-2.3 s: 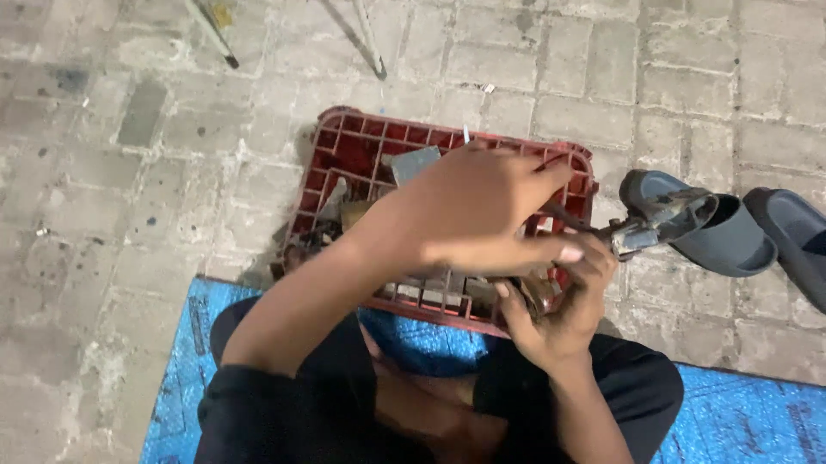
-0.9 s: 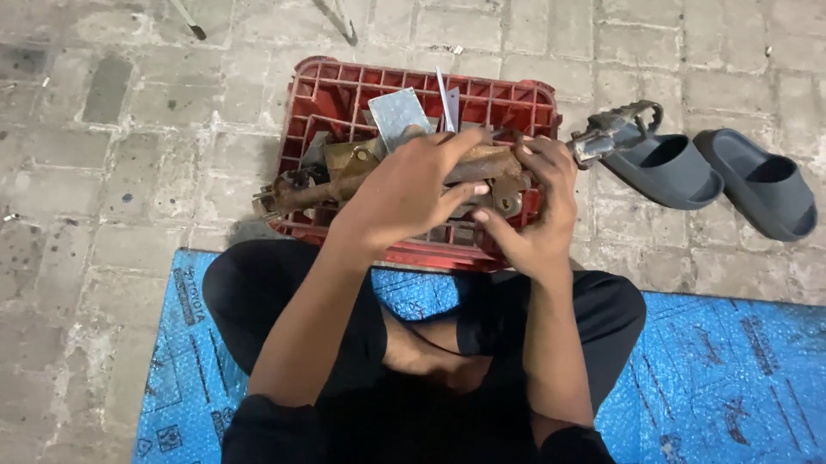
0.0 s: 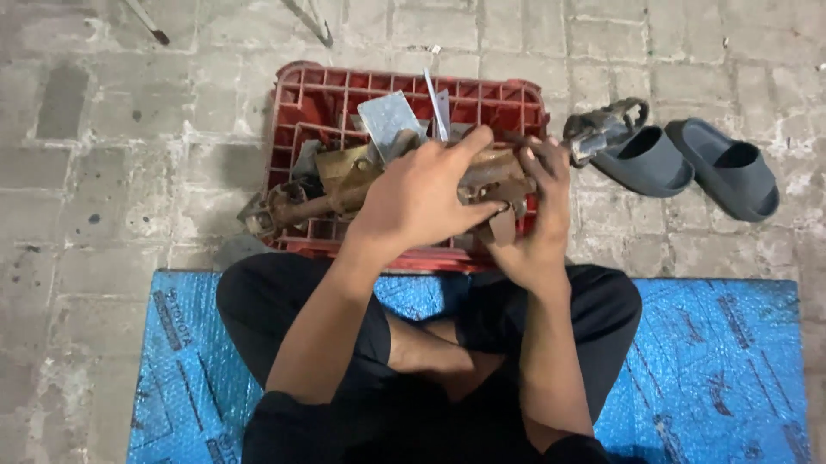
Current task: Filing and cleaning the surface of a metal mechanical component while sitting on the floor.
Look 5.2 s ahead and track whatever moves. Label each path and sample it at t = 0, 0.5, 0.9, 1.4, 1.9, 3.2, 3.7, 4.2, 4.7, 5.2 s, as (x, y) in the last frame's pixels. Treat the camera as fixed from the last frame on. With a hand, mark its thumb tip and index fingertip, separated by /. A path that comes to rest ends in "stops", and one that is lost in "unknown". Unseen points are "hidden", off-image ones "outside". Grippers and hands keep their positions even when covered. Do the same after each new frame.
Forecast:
small piece of brown sandpaper: (502, 226) (523, 213) (520, 211) (517, 209) (513, 207) (512, 188) (508, 176) (512, 187) (509, 174) (509, 186)
left hand: (494, 211)/(488, 136) (502, 210)/(493, 135) (138, 131)/(219, 145) (74, 229)/(244, 95) (496, 145)/(495, 119) (492, 142)/(473, 120) (494, 144)/(473, 123) (493, 145)/(473, 124) (498, 154)/(472, 123) (489, 209)/(497, 138)
right hand: (487, 199)/(526, 147) (537, 218)/(551, 217) (501, 300)/(505, 290) (469, 307)/(453, 289) (500, 209)/(521, 213) (504, 201)/(525, 147) (502, 192)/(522, 146) (508, 203)/(523, 151) (509, 191)/(525, 153) (496, 196)/(534, 155)

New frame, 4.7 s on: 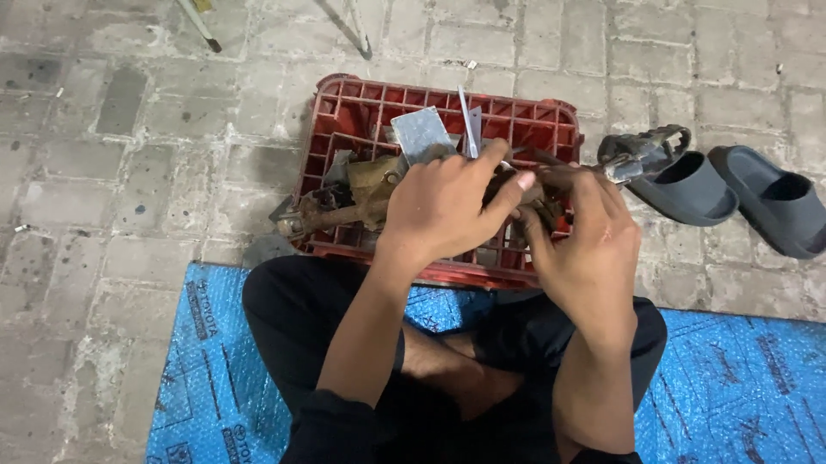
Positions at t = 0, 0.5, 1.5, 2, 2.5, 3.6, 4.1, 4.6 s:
small piece of brown sandpaper: (532, 198) (531, 210) (536, 212) (538, 215) (536, 212) (530, 216) (522, 214) (522, 212)
left hand: (522, 178)/(498, 145) (509, 231)/(522, 162) (510, 224)/(525, 160) (513, 222)/(525, 157) (510, 222)/(529, 153) (513, 211)/(516, 159) (498, 207)/(517, 152) (505, 205)/(516, 148)
right hand: (530, 215)/(550, 179) (516, 219)/(558, 181) (519, 211)/(552, 177) (523, 214)/(547, 175) (521, 215)/(549, 177) (519, 243)/(547, 172) stops

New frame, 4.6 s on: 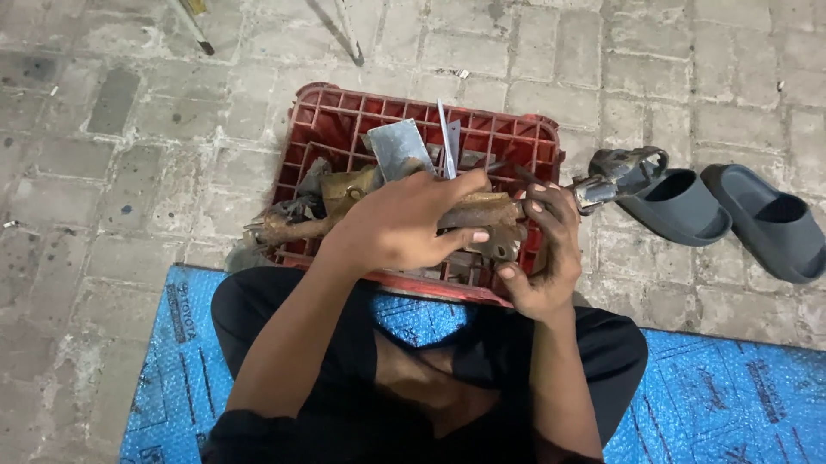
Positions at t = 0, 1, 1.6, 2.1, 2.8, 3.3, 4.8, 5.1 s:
small piece of brown sandpaper: (492, 241) (499, 242) (503, 245) (506, 247) (508, 242) (508, 242) (510, 241) (514, 248)
left hand: (473, 234)/(488, 175) (487, 242)/(489, 181) (473, 242)/(503, 221) (490, 245)/(497, 180) (495, 241)/(493, 176) (497, 242)/(487, 184) (494, 241)/(494, 177) (500, 243)/(494, 179)
right hand: (492, 269)/(524, 201) (493, 270)/(529, 202) (421, 338)/(446, 290) (276, 456)/(277, 443) (517, 248)/(550, 190) (519, 233)/(548, 191) (476, 265)/(546, 192) (476, 279)/(544, 191)

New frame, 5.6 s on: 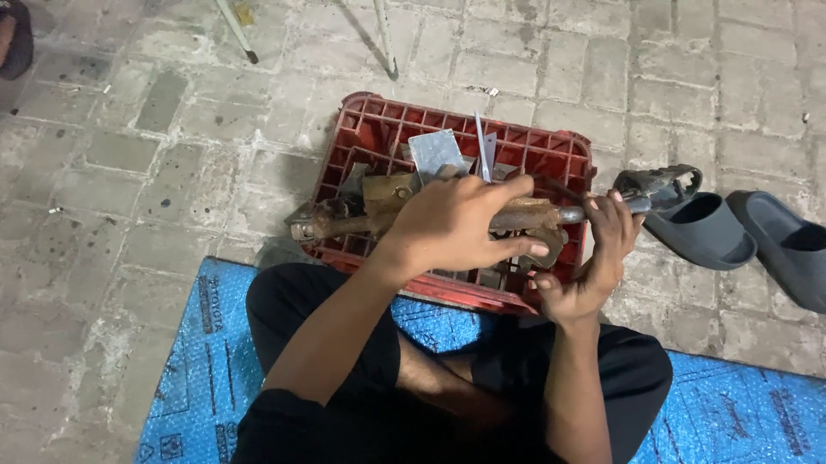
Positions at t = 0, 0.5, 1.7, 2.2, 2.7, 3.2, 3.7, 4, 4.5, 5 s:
small piece of brown sandpaper: (547, 245) (556, 250) (559, 247) (550, 245) (563, 251) (563, 249) (548, 245) stops
left hand: (539, 246)/(529, 186) (544, 247)/(530, 186) (552, 253)/(523, 189) (542, 254)/(517, 188) (552, 252)/(513, 190) (549, 256)/(514, 185) (537, 253)/(516, 189) (540, 249)/(519, 189) (537, 254)/(515, 187) (541, 253)/(511, 188)
right hand: (524, 285)/(581, 201) (516, 269)/(585, 202) stops

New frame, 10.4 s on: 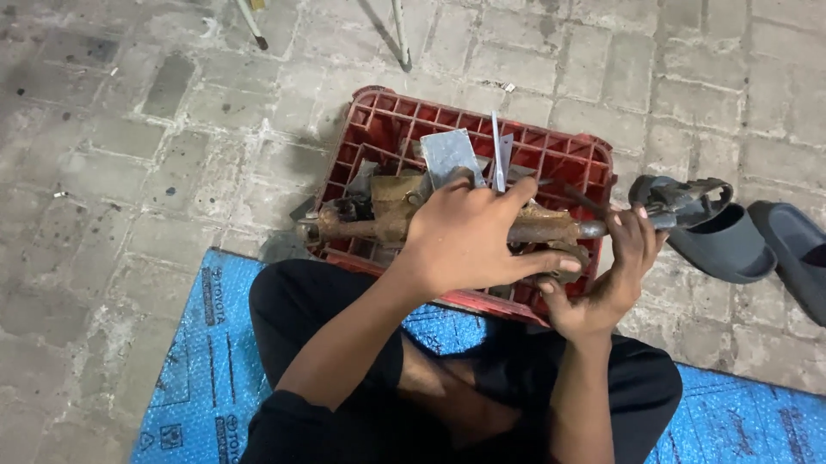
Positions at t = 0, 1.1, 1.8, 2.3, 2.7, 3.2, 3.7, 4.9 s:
left hand: (562, 268)/(527, 198) (556, 270)/(527, 196) (549, 273)/(523, 199) (565, 264)/(524, 182) (567, 279)/(530, 183) (560, 275)/(530, 181) (547, 269)/(531, 199) (536, 259)/(530, 200)
right hand: (529, 289)/(606, 213) (532, 284)/(609, 212) (528, 291)/(609, 217) (580, 309)/(623, 220) (284, 399)/(275, 284) outside/(245, 408) (539, 278)/(605, 226) (544, 267)/(576, 217)

